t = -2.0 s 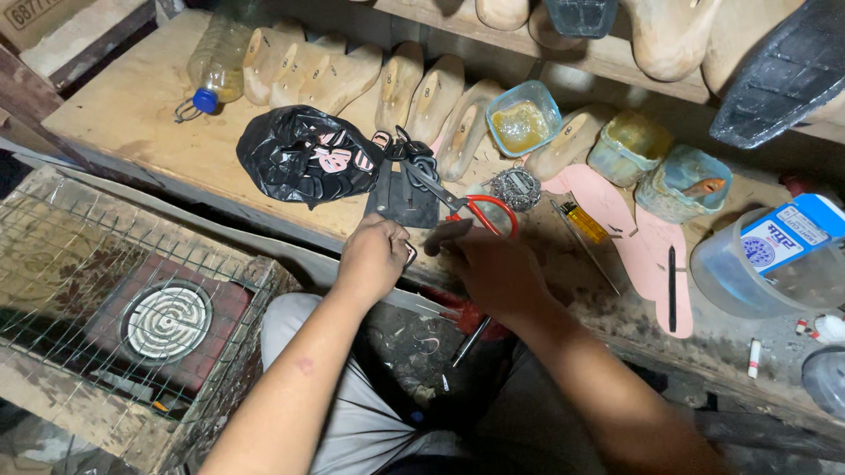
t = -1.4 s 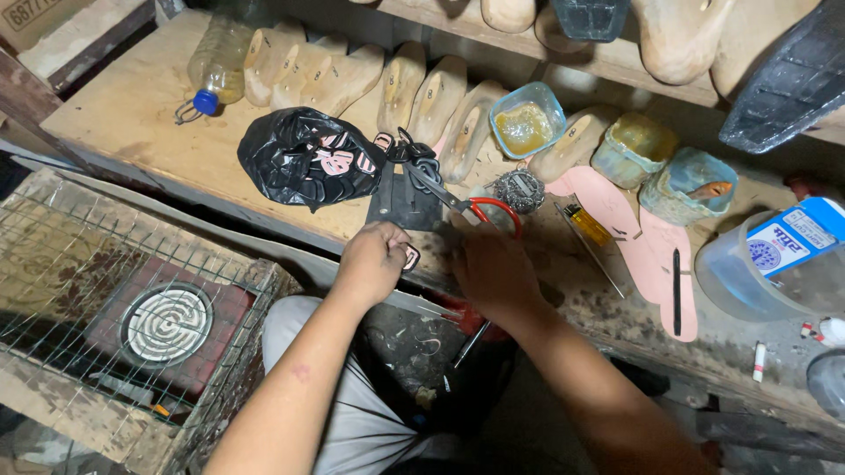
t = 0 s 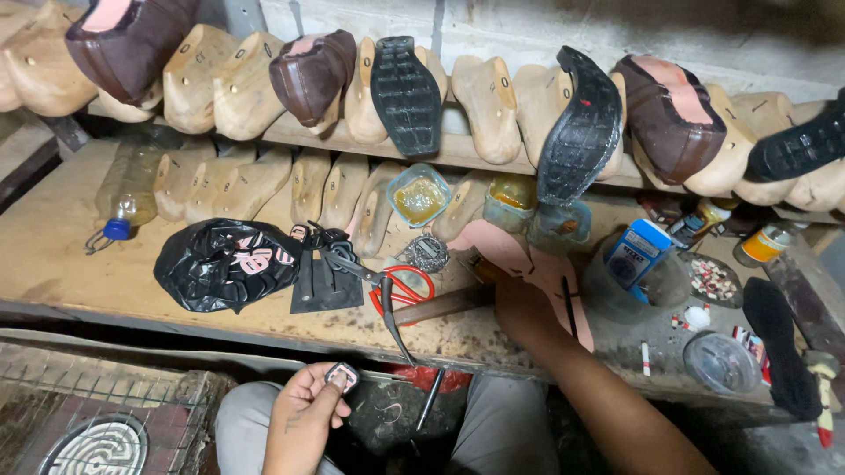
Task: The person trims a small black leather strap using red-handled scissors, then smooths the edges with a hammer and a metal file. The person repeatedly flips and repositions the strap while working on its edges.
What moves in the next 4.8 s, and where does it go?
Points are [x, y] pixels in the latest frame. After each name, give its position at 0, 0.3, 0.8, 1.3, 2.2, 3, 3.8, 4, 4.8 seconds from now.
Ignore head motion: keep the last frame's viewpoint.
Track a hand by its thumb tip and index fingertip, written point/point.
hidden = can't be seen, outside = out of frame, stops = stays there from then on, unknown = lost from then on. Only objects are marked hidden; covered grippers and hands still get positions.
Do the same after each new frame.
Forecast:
small black leather buckle piece with pink backing: [342, 379] [317, 387] [318, 391] [301, 404] [294, 356] [300, 363] [310, 361] [311, 361] [304, 376]
thin metal file rod: hidden hidden [440, 192] [434, 231] [418, 340] [402, 361] [405, 370] [411, 367] [446, 198]
left hand: [339, 378]/[345, 371] [317, 388]/[320, 379] [315, 391]/[320, 378] [299, 403]/[303, 392] [295, 363]/[303, 350] [304, 371]/[311, 356] [317, 371]/[322, 356] [320, 371]/[324, 355] [308, 384]/[309, 366]
right hand: [502, 296]/[502, 286] [505, 287]/[520, 288] [427, 219]/[425, 203] [417, 206]/[423, 199] [385, 347]/[377, 334] [362, 366]/[350, 351] [359, 377]/[349, 361] [364, 374]/[354, 356] [435, 204]/[435, 201]

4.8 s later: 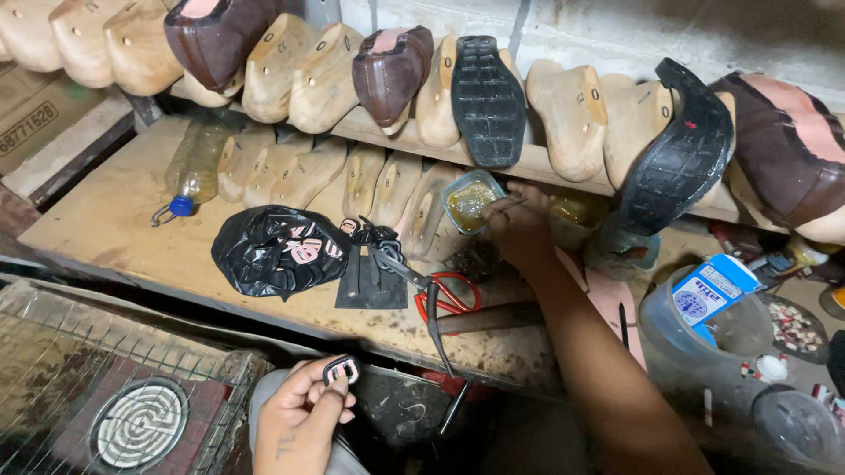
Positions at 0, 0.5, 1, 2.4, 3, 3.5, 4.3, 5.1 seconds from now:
small black leather buckle piece with pink backing: [341, 371] [342, 375] [342, 359] [366, 359] [362, 365] [352, 362] [353, 363] [349, 351]
thin metal file rod: [502, 207] [489, 232] [475, 260] [467, 386] [470, 389] [455, 364] [445, 404] [441, 395]
left hand: [344, 380]/[347, 362] [342, 385]/[342, 368] [339, 373]/[342, 354] [369, 378]/[367, 360] [365, 377]/[368, 357] [355, 367]/[354, 356] [361, 370]/[353, 363] [354, 362]/[358, 338]
right hand: [488, 212]/[488, 209] [475, 214]/[480, 208] [472, 257]/[467, 268] [417, 383]/[410, 363] [419, 385]/[414, 366] [434, 360]/[426, 354] [403, 397]/[398, 378] [406, 384]/[399, 363]

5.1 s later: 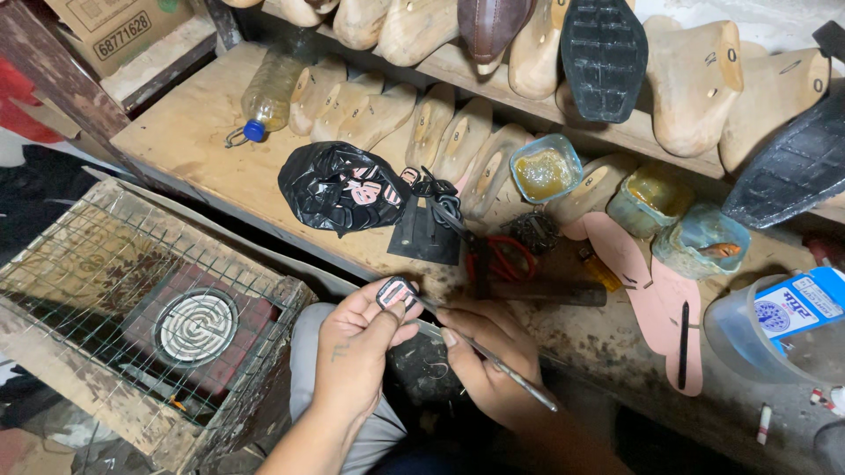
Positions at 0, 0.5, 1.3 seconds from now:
small black leather buckle piece with pink backing: [395, 294] [397, 297] [437, 260]
left hand: [398, 304]/[404, 284] [400, 307]/[407, 287] [429, 257]/[425, 239]
right hand: [448, 334]/[445, 313] [442, 342]/[436, 323] [549, 253]/[569, 245]

